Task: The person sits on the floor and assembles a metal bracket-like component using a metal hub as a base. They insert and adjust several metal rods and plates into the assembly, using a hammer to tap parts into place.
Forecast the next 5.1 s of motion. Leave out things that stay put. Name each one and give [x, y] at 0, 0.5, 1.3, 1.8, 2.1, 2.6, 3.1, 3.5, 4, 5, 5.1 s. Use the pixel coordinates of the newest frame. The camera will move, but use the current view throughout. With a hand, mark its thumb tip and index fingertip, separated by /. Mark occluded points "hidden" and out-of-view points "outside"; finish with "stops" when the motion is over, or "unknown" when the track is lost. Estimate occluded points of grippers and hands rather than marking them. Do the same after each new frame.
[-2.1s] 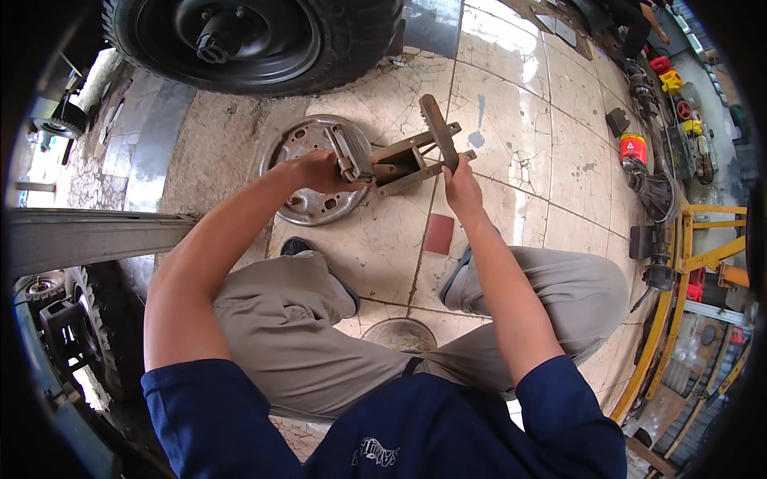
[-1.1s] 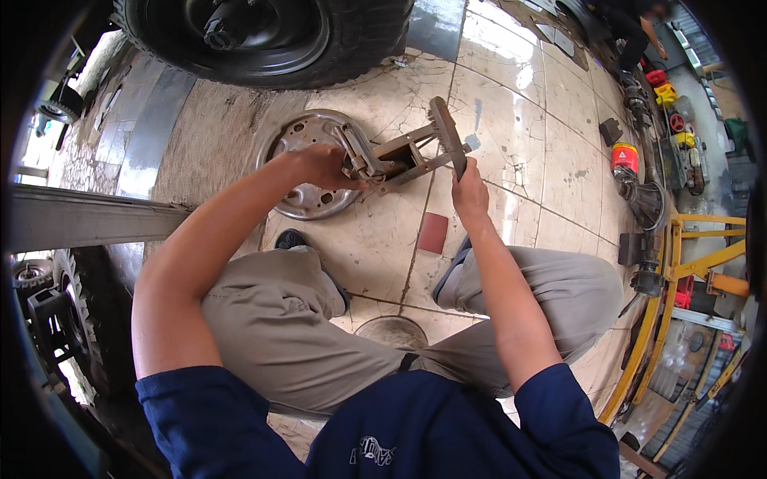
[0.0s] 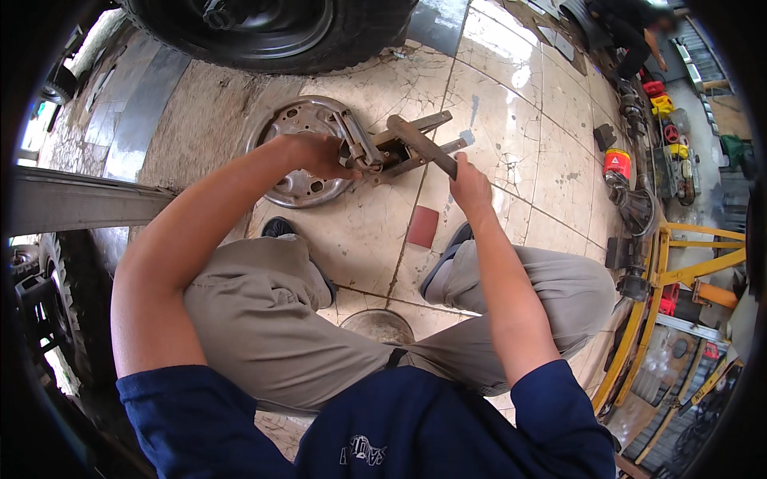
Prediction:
wooden-handled wire brush: [423, 146] [414, 150] [419, 150] [438, 140] [422, 138] [421, 142] [440, 137] [432, 135] [430, 136] [448, 139] [443, 138]
right hand: [449, 176]/[459, 165] [443, 180]/[453, 172] [447, 185]/[455, 176] [444, 180]/[453, 175] [440, 179]/[450, 168] [420, 177]/[436, 172] [433, 171]/[446, 170] [436, 172]/[451, 169] [439, 171]/[453, 168] [446, 181]/[457, 171] [447, 182]/[458, 172]

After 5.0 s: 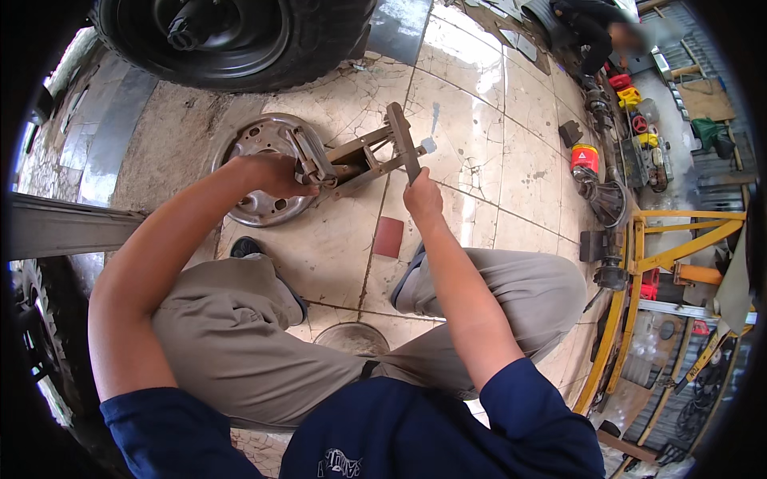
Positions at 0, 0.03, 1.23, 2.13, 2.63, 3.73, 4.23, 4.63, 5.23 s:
wooden-handled wire brush: [404, 143] [399, 142] [383, 145] [382, 141] [386, 136] [402, 129] [399, 132] [383, 142] [398, 154]
left hand: [312, 194]/[300, 183] [313, 194]/[300, 183] [308, 189]/[297, 177] [315, 191]/[299, 182] [314, 192]/[290, 181] [310, 190]/[298, 177] [301, 200]/[290, 177] [280, 186]/[279, 163] [272, 203]/[271, 180]
right hand: [405, 184]/[416, 174] [406, 185]/[417, 174] [405, 177]/[416, 169] [392, 166]/[411, 172] [392, 164]/[406, 157] [399, 155]/[417, 158] [397, 162]/[414, 162] [389, 173]/[405, 174] [386, 187]/[402, 190]

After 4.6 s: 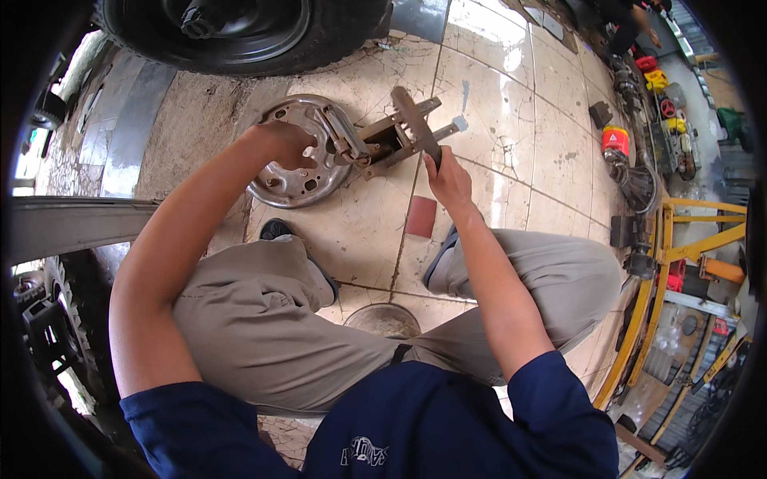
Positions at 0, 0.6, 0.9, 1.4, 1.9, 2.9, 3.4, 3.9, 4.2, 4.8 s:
wooden-handled wire brush: [417, 125] [433, 136] [428, 148] [403, 160] [402, 176] [404, 174] [404, 172] [413, 169] stops
left hand: [313, 169]/[311, 146] [305, 187]/[303, 164] [299, 190]/[302, 168] [304, 193]/[308, 172] [308, 186]/[310, 167] [308, 187]/[308, 168] [306, 185]/[308, 166] [306, 184]/[307, 165] [304, 187]/[306, 168] [303, 186]/[303, 170]
right hand: [425, 155]/[440, 157] [422, 170]/[437, 173] [419, 180]/[431, 179] [414, 186]/[426, 175] [422, 193]/[427, 180] [419, 197]/[428, 187] [407, 201]/[422, 181] [405, 195]/[421, 181] [406, 191]/[421, 179] [399, 194]/[413, 186]

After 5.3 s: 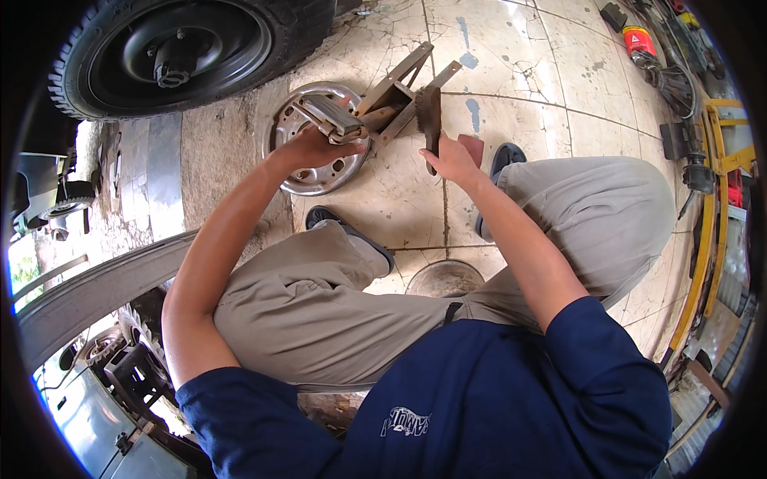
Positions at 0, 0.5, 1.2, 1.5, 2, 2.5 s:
wooden-handled wire brush: [431, 125] [421, 119] [408, 131] [423, 118] [425, 129] [429, 118]
left hand: [360, 148]/[353, 118] [358, 144]/[364, 114] [349, 147]/[351, 121] [352, 146]/[354, 122] [352, 150]/[351, 123] [365, 145]/[341, 140]
right hand: [420, 151]/[436, 141] [423, 149]/[438, 137] [415, 162]/[432, 147] [425, 152]/[442, 137] [412, 154]/[421, 142] [426, 148]/[444, 132]

